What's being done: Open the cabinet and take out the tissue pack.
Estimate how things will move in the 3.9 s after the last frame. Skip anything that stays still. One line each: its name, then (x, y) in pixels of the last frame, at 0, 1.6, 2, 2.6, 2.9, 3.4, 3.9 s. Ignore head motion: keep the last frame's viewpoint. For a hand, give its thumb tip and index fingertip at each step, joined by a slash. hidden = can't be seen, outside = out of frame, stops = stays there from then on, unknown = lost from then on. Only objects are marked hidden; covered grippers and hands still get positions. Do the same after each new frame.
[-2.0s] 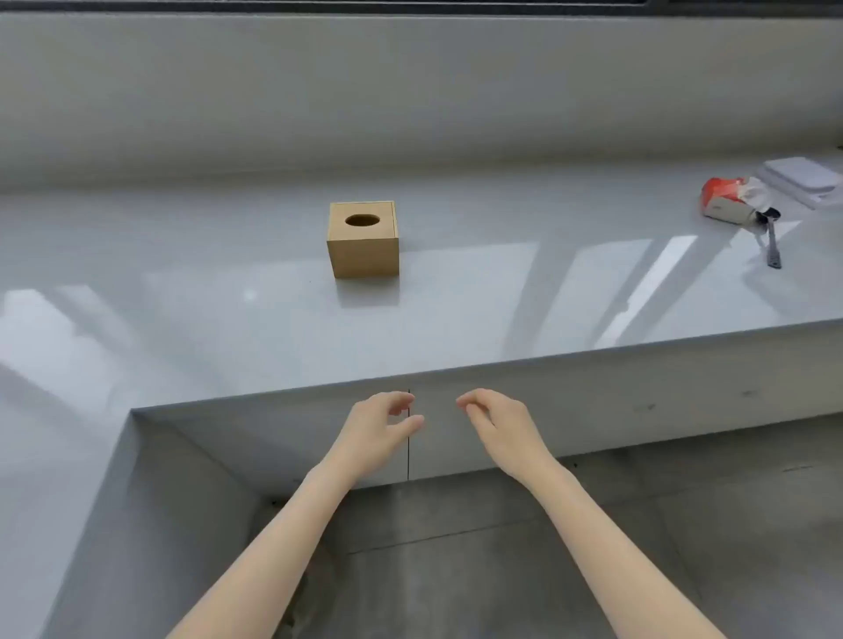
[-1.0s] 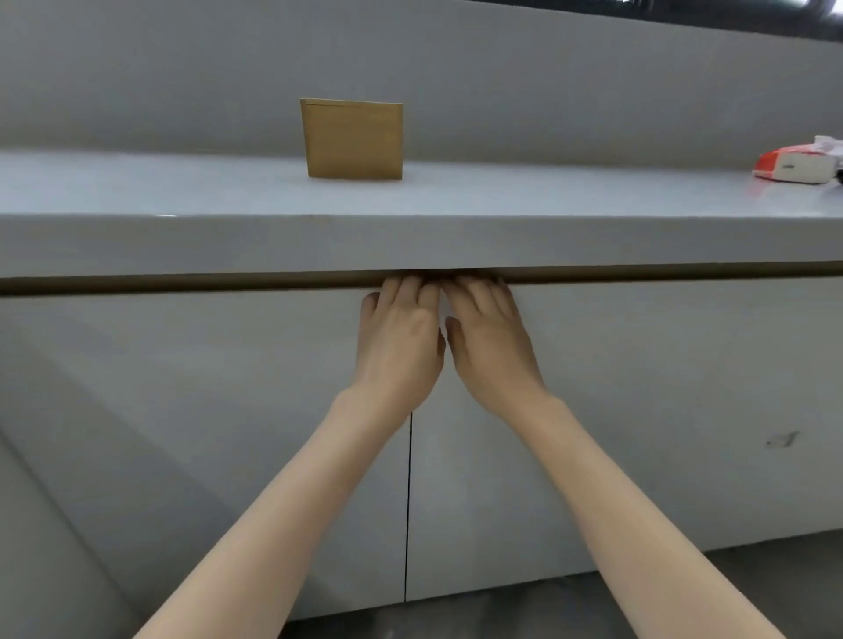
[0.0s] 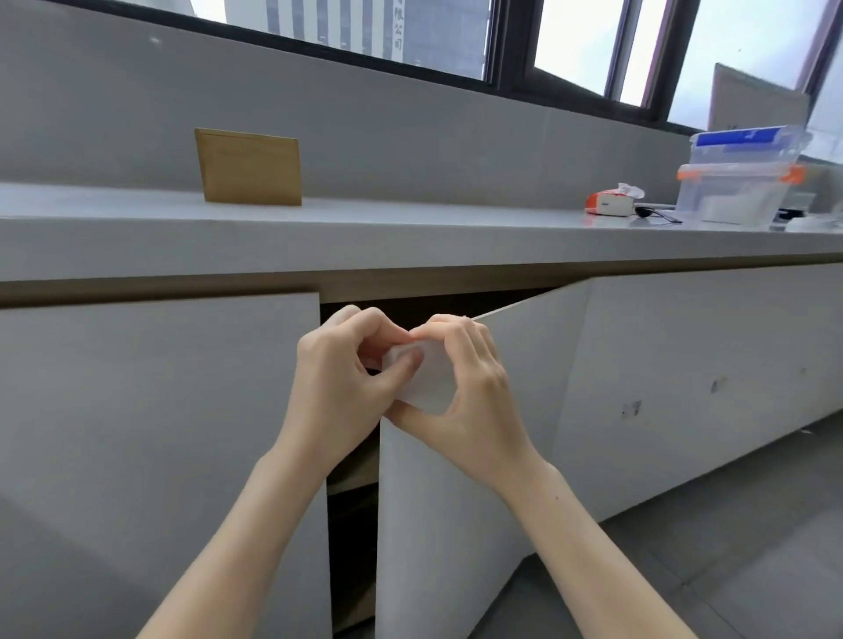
white cabinet door: (468, 474) (672, 564) (707, 536) (703, 489) stops
left hand: (415, 350)/(415, 346) outside outside (602, 447)/(592, 414) (489, 434)/(485, 440) (463, 402)/(464, 406) (471, 391)/(468, 400)

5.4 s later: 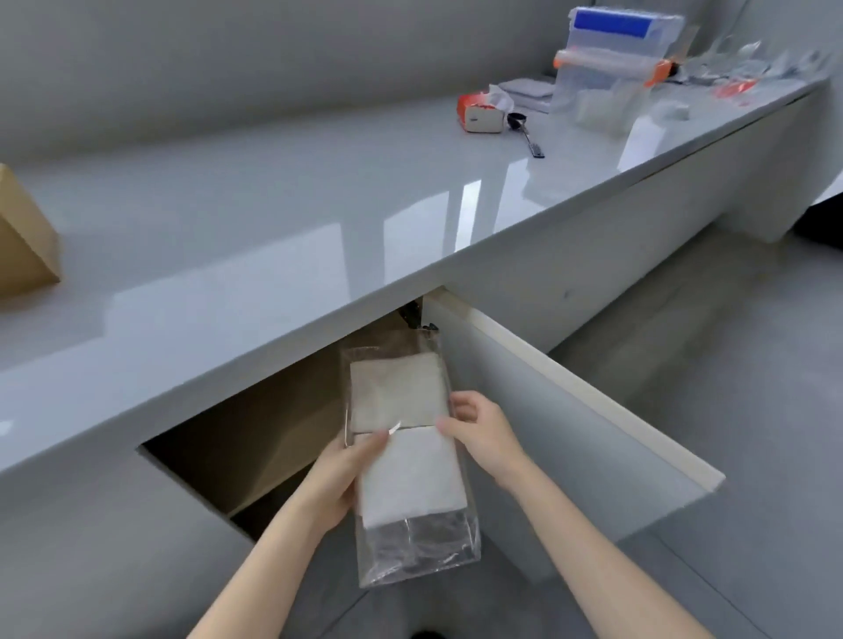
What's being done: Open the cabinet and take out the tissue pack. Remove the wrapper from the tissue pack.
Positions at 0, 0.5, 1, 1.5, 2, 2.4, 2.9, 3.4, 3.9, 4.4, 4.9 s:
white cabinet door: (553, 441) (536, 426) (513, 468) (385, 385) (374, 394) (325, 406) stops
clear plastic wrapper bag: (408, 456) (399, 457) (402, 439) (250, 507) (183, 487) (122, 350) (114, 265) (166, 240) (179, 250) (172, 246) (158, 217)
white tissue stack: (410, 474) (406, 484) (411, 468) (257, 544) (208, 513) (155, 360) (138, 276) (179, 253) (188, 261) (172, 262) (150, 244)
white tissue stack: (398, 391) (379, 381) (385, 357) (228, 414) (143, 404) (65, 263) (76, 206) (141, 195) (150, 205) (154, 200) (173, 186)
left hand: (392, 434)/(397, 431) (373, 433)/(389, 419) (374, 403)/(387, 400) (201, 480)/(236, 472) (122, 468)/(157, 444) (36, 299)/(96, 299) (48, 228)/(91, 231) (118, 231)/(135, 235) (126, 254)/(118, 261) (129, 240)/(123, 242) (114, 200)/(126, 196)
right hand: (436, 420)/(442, 399) (578, 427)/(600, 379) (544, 436)/(536, 437) (330, 455)/(328, 443) (285, 351)/(267, 368) (148, 285)/(177, 252) (145, 217)/(147, 231) (205, 215)/(198, 208) (205, 223)/(215, 220) (204, 229)/(222, 213) (217, 157)/(224, 156)

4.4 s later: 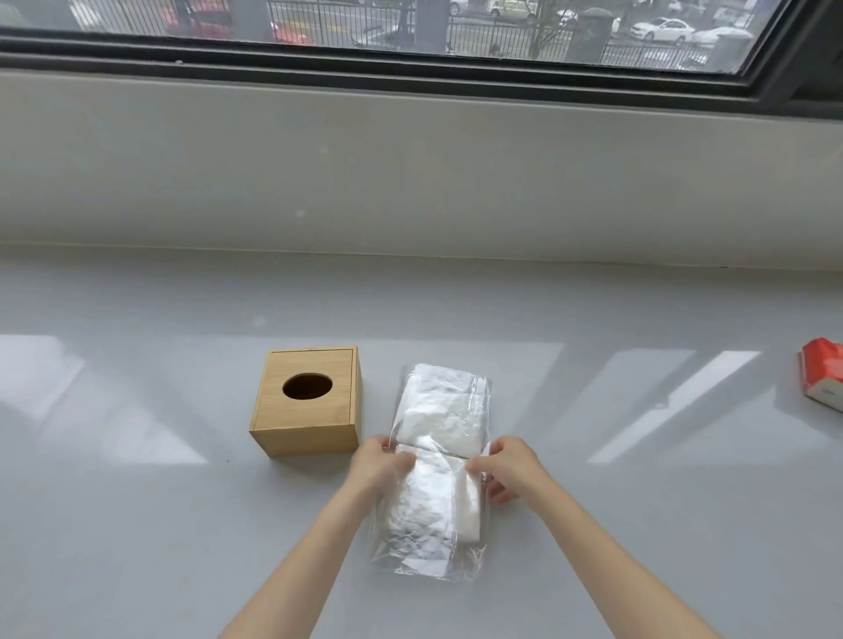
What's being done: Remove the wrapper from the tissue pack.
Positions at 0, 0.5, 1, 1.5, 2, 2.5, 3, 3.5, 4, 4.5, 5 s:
clear plastic wrapper bag: (437, 469) (438, 448) (480, 472) (474, 471) (468, 392) (466, 409) (473, 457) (463, 474) (468, 476) (477, 478) (477, 478)
white tissue stack: (432, 498) (423, 474) (444, 475) (443, 478) (440, 402) (440, 394) (441, 404) stops
white tissue stack: (443, 411) (460, 412) (521, 477) (514, 477) (501, 397) (499, 390) (505, 399) stops
left hand: (411, 455)/(406, 448) (418, 430)/(427, 419) (470, 422)/(492, 422) (454, 401)/(470, 393) (461, 329)/(472, 330) (478, 470)/(484, 452) (477, 575)/(479, 559) (444, 626)/(436, 638) outside/(470, 607) (421, 538)/(422, 496) (297, 420)/(289, 377)
right hand: (468, 468)/(489, 463) (512, 408)/(516, 392) (515, 428)/(502, 387) (510, 404)/(498, 393) (524, 347)/(517, 343) (530, 482)/(505, 456) (548, 598)/(536, 586) (527, 605)/(508, 610) (511, 626)/(507, 560) (492, 533)/(486, 495) (362, 413)/(363, 390)

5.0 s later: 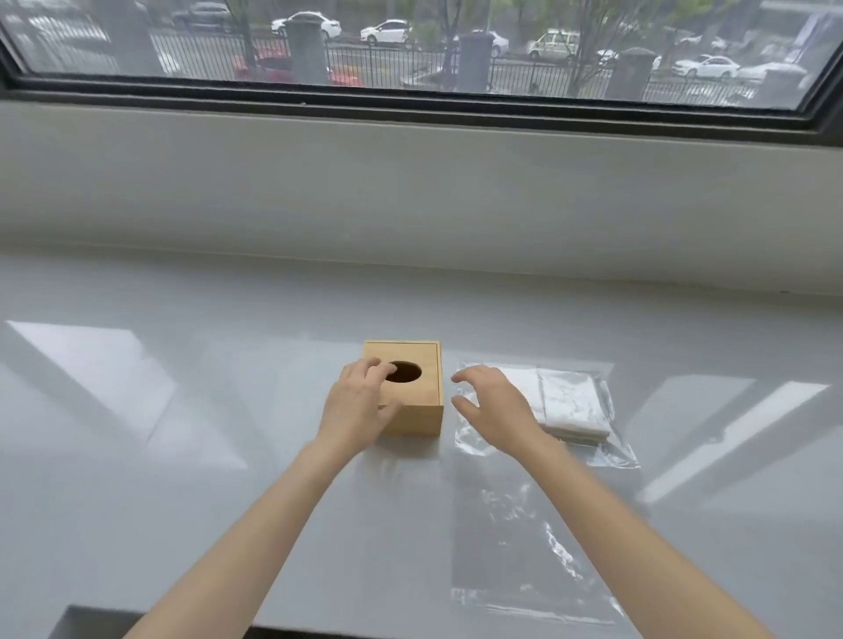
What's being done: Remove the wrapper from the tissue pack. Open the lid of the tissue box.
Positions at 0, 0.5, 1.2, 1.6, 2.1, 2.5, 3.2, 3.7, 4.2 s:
left hand: (399, 395)/(391, 360) (384, 414)/(389, 366) (399, 419)/(378, 364) (393, 404)/(377, 359) (392, 405)/(367, 355) (396, 404)/(368, 356) (488, 473)/(481, 448) (537, 581)/(529, 527) (531, 592)/(534, 558)
right hand: (456, 393)/(453, 375) (430, 408)/(416, 363) (424, 415)/(414, 379) (407, 357)/(406, 355) (418, 303)/(409, 325) (425, 302)/(425, 317) (505, 433)/(498, 425) (566, 557)/(558, 537) (584, 618)/(573, 561)

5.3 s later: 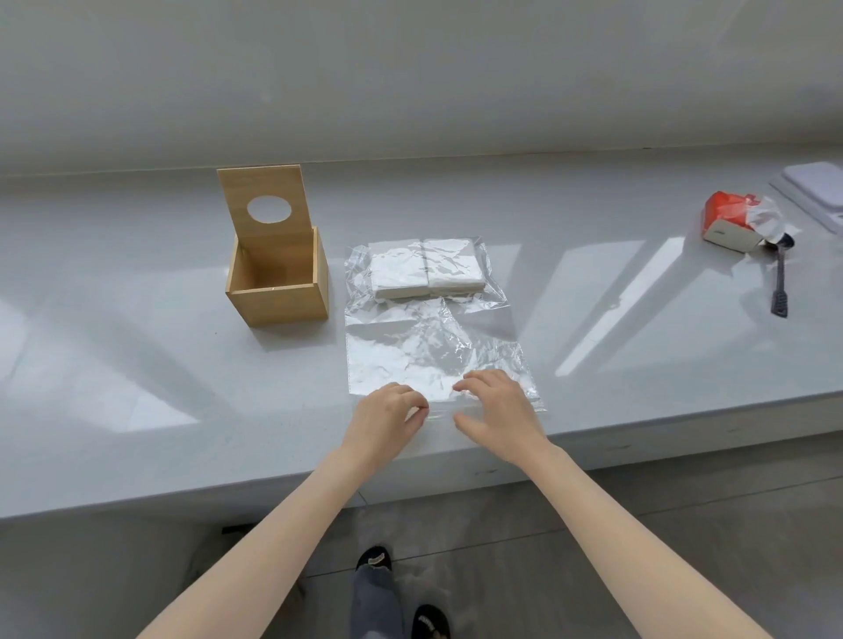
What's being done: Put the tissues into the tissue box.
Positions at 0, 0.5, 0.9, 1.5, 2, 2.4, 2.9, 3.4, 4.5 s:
clear plastic wrapper bag: (436, 329) (433, 324) (437, 325) (437, 329) (438, 328) (442, 324) (445, 331) (455, 349) (448, 341)
left hand: (422, 407)/(423, 411) (432, 398)/(426, 390) (443, 409)/(442, 404) (430, 413)/(433, 381) (429, 375)/(425, 383) (442, 355)/(449, 361) (398, 291)/(408, 283) (379, 274)/(364, 264) (378, 276)/(367, 261)
right hand: (459, 413)/(455, 386) (467, 386)/(461, 385) (475, 412)/(466, 406) (468, 432)/(461, 396) (468, 411)/(456, 395) (431, 357)/(429, 335) (392, 296)/(411, 298) (416, 295)/(408, 297) (394, 278)/(397, 282)

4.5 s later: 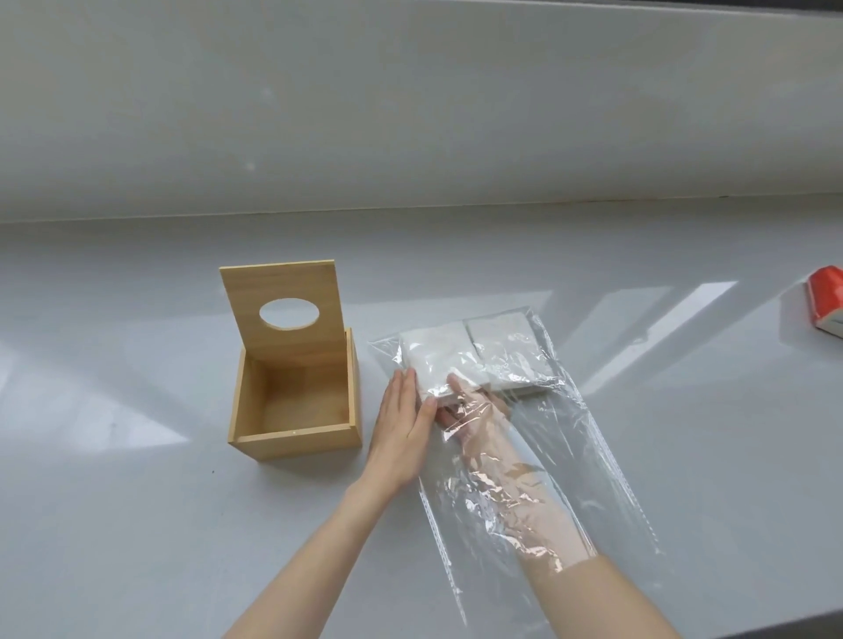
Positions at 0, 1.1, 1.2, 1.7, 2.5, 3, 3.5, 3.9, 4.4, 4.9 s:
clear plastic wrapper bag: (501, 448) (505, 431) (505, 432) (497, 425) (509, 441) stops
white tissue stack: (443, 361) (489, 483) (498, 500) outside (566, 534) (420, 471) (327, 398) (291, 372) (287, 377) (278, 387)
left hand: (428, 395)/(410, 364) (460, 498)/(444, 443) (469, 521)/(455, 464) outside/(490, 573) (455, 519)/(514, 555) (373, 435)/(398, 436) (301, 407)/(272, 370) (260, 379)/(240, 365) (247, 380)/(260, 360) (241, 402)/(267, 383)
right hand: (441, 381)/(445, 384) (479, 492)/(471, 498) (492, 514)/(502, 509) outside (620, 535)/(594, 531) (450, 471)/(422, 438) (365, 390)/(375, 370) (334, 364)/(338, 361) (322, 363)/(322, 355) (327, 366)/(313, 361)

